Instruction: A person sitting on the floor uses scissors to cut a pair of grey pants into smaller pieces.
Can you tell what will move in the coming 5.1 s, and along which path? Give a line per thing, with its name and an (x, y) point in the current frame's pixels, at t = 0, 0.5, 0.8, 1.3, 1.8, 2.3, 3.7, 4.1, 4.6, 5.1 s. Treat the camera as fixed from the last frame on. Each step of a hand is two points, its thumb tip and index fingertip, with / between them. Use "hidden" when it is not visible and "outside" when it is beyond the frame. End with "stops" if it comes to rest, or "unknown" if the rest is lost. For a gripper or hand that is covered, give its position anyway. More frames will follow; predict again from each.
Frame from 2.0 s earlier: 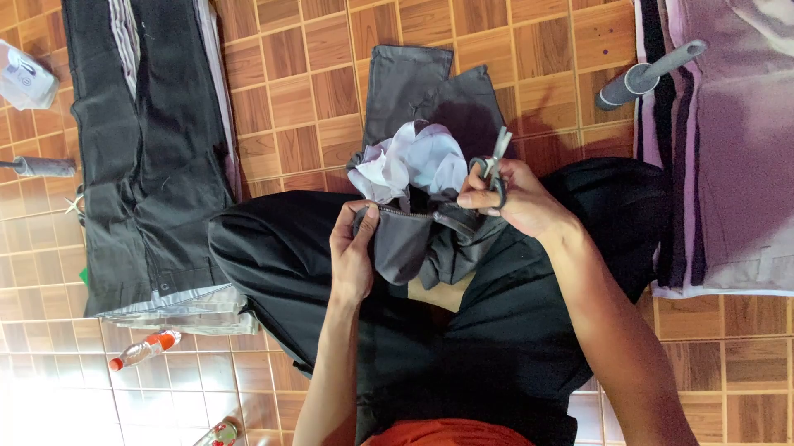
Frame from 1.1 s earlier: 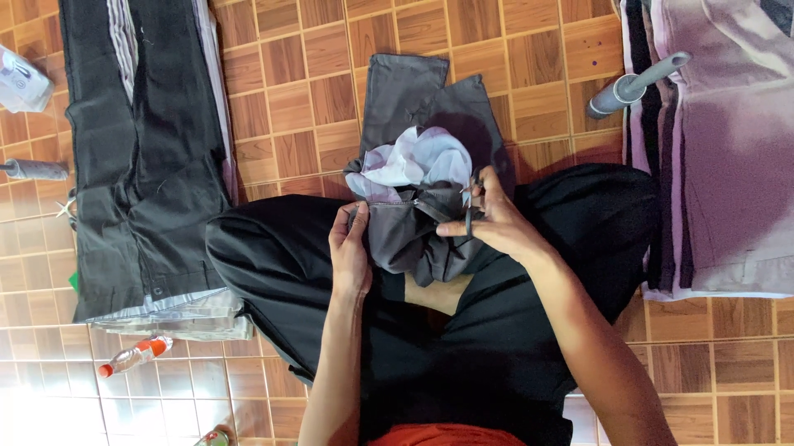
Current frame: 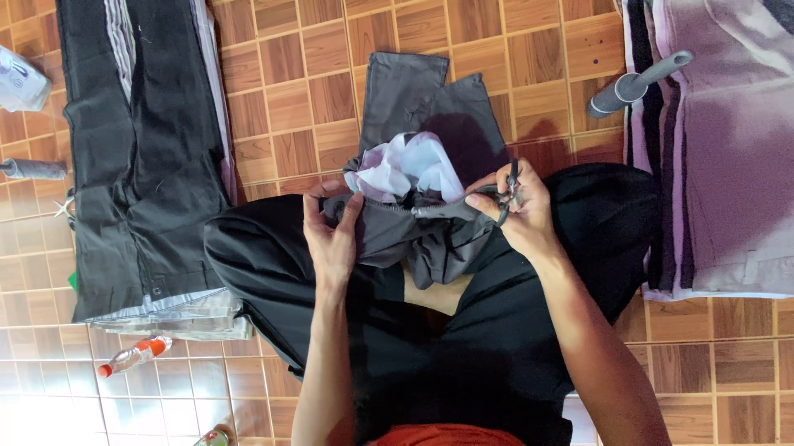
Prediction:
black-handled scissors: (509, 192) (508, 185) (507, 184) (509, 180) (511, 188) (482, 219) (503, 167) (526, 181) stops
left hand: (363, 197)/(339, 184) (409, 212)/(395, 209) (460, 218)/(450, 197) (452, 210)/(454, 205) (441, 205)/(443, 203) (438, 210)/(441, 208) (253, 323)/(268, 315) (321, 438)/(320, 434) outside (334, 259)/(314, 240)
right hand: (473, 197)/(503, 193) (470, 195)/(500, 188) (468, 197)/(498, 188) (464, 202)/(494, 190) (468, 205)/(499, 191) (514, 235)/(539, 226) (490, 195)/(505, 184) (504, 211)/(524, 194) (505, 210)/(525, 193) (499, 201)/(522, 187)

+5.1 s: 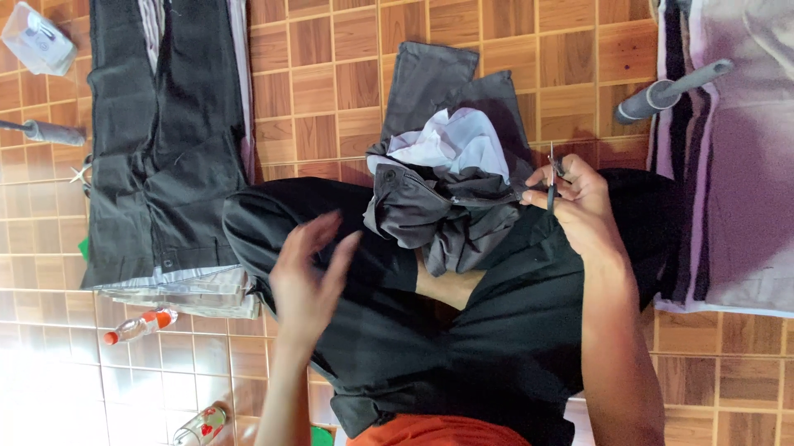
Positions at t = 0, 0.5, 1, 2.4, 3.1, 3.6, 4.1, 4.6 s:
black-handled scissors: (553, 176) (601, 156) (552, 181) (483, 187) (476, 193) (460, 259) (462, 250) (505, 220)
left hand: (356, 238)/(337, 217) (380, 180)/(386, 195) (405, 199)/(413, 196) (434, 213)/(428, 211) (421, 212)/(423, 214) (429, 224)/(428, 226) (443, 231)/(440, 227) (370, 246)/(380, 247)
right hand: (520, 197)/(544, 184) (553, 174)/(578, 173) (494, 179)/(512, 164) (448, 208)/(476, 198) (439, 211)/(469, 201) (452, 284)/(486, 303) (451, 267)/(482, 289) (487, 239)/(493, 245)

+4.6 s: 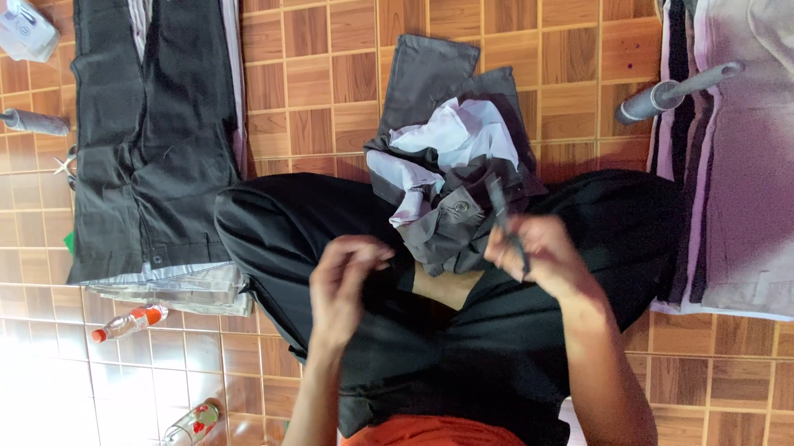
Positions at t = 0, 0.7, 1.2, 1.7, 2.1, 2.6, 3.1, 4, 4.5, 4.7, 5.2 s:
black-handled scissors: (506, 223) (516, 191) (525, 190) (547, 194) (522, 242) (528, 206) (494, 216) (458, 128) (466, 130) (464, 131) (470, 127)
grey pants with white lining: (449, 164) (450, 164) (451, 164) (450, 167) (459, 169) (451, 174) (449, 184) (455, 190) (457, 184) stops
left hand: (369, 250)/(379, 251) (338, 436)/(332, 434) (301, 422)/(296, 398) (438, 264)/(413, 229) (434, 252)/(442, 236) (387, 264)/(396, 279) (447, 315)/(451, 310) (413, 173)/(396, 142) (436, 159)/(428, 148) (430, 151)/(427, 143) (419, 142)/(421, 138)
right hand: (488, 243)/(494, 248) (479, 215)/(505, 198) (486, 215)/(511, 197) (494, 222)/(527, 203) (509, 273)/(517, 247) (497, 231)/(525, 210) (495, 236)/(502, 210) (455, 150)/(466, 113) (456, 149)/(470, 118) (454, 146)/(473, 120) (459, 142)/(478, 111)

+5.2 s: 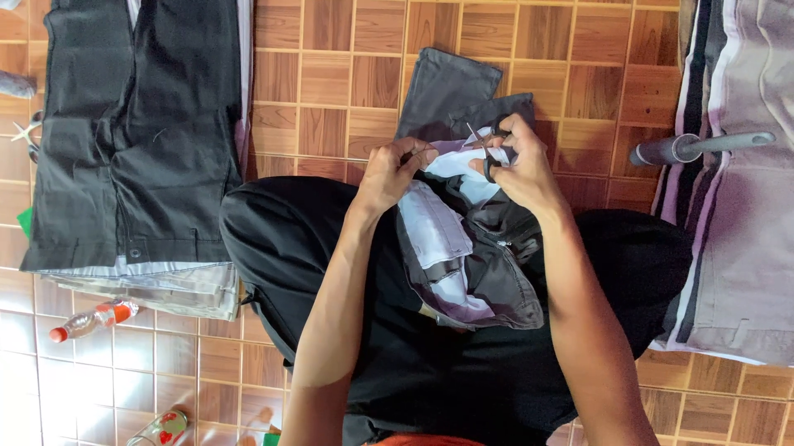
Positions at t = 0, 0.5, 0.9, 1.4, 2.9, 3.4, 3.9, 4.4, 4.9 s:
black-handled scissors: (485, 149) (480, 143) (467, 145) (460, 145) (465, 139) (458, 140) (467, 121) (472, 128) (485, 117)
grey pants with white lining: (466, 198) (467, 194) (463, 195) (460, 196) (463, 195) (461, 194) (459, 194) (455, 192) (450, 191)
left hand: (432, 157)/(434, 152) (427, 150)/(426, 150) (423, 150)/(419, 152) (425, 146)/(422, 144) (428, 142)/(426, 139) (430, 141)/(430, 141) (413, 151)/(414, 146) (339, 147)/(342, 154) (250, 402)/(262, 400)
right hand: (472, 162)/(496, 134) (504, 151)/(522, 146) (476, 169)/(513, 133) (468, 175)/(509, 131) (477, 161)/(517, 124) (474, 155)/(500, 141) (493, 142)/(497, 126) (455, 141)/(478, 120) (469, 135)/(489, 113)

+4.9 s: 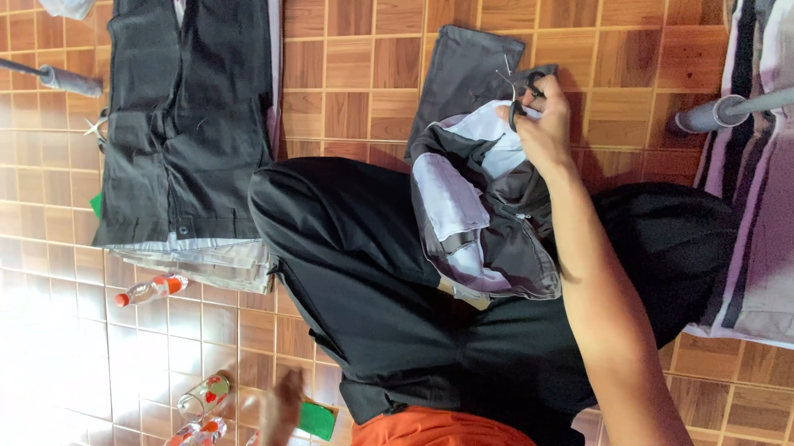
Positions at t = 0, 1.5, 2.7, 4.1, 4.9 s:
black-handled scissors: (517, 93) (519, 168) (479, 167) (492, 155) (505, 222)
left hand: (291, 372)/(302, 371) (460, 222)/(453, 192) (459, 190)/(456, 179) (462, 182)/(458, 178) (460, 182)/(460, 184)
right hand: (501, 113)/(521, 89) (524, 194)/(521, 162) (463, 193)/(482, 163) (465, 174)/(480, 162) (497, 246)/(543, 254)

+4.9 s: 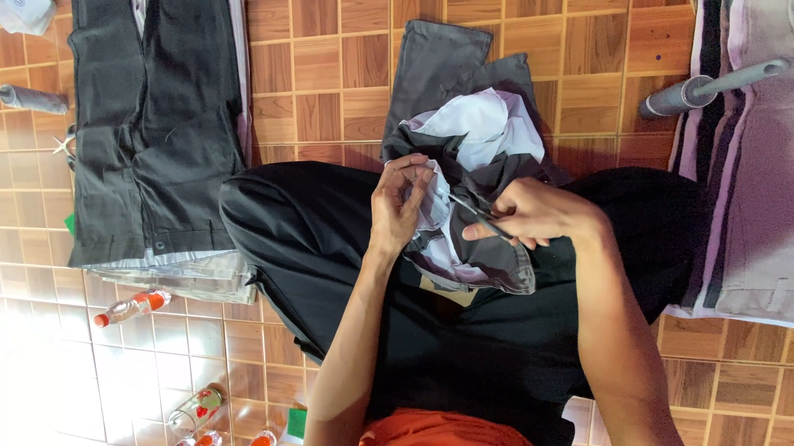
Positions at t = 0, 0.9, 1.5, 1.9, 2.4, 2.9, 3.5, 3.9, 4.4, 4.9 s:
black-handled scissors: (478, 214) (463, 203) (461, 195) (464, 197) (470, 181) (531, 125) (522, 123) (517, 130) (464, 177) (473, 151)
left hand: (431, 177)/(432, 179) (431, 179)/(433, 178) (432, 181)/(434, 181) (433, 183)/(435, 181) (411, 175)/(418, 174) (238, 311)/(247, 296) outside/(337, 436) outside (256, 321)/(251, 295) (459, 195)/(438, 179)
right hand: (471, 240)/(519, 244) (473, 218)/(490, 238) (446, 215)/(494, 226) (446, 209)/(493, 227) (471, 205)/(511, 220) (517, 143)/(525, 170) (508, 143)/(517, 165) (498, 147)/(512, 154) (451, 185)/(463, 166) (455, 170)/(472, 161)

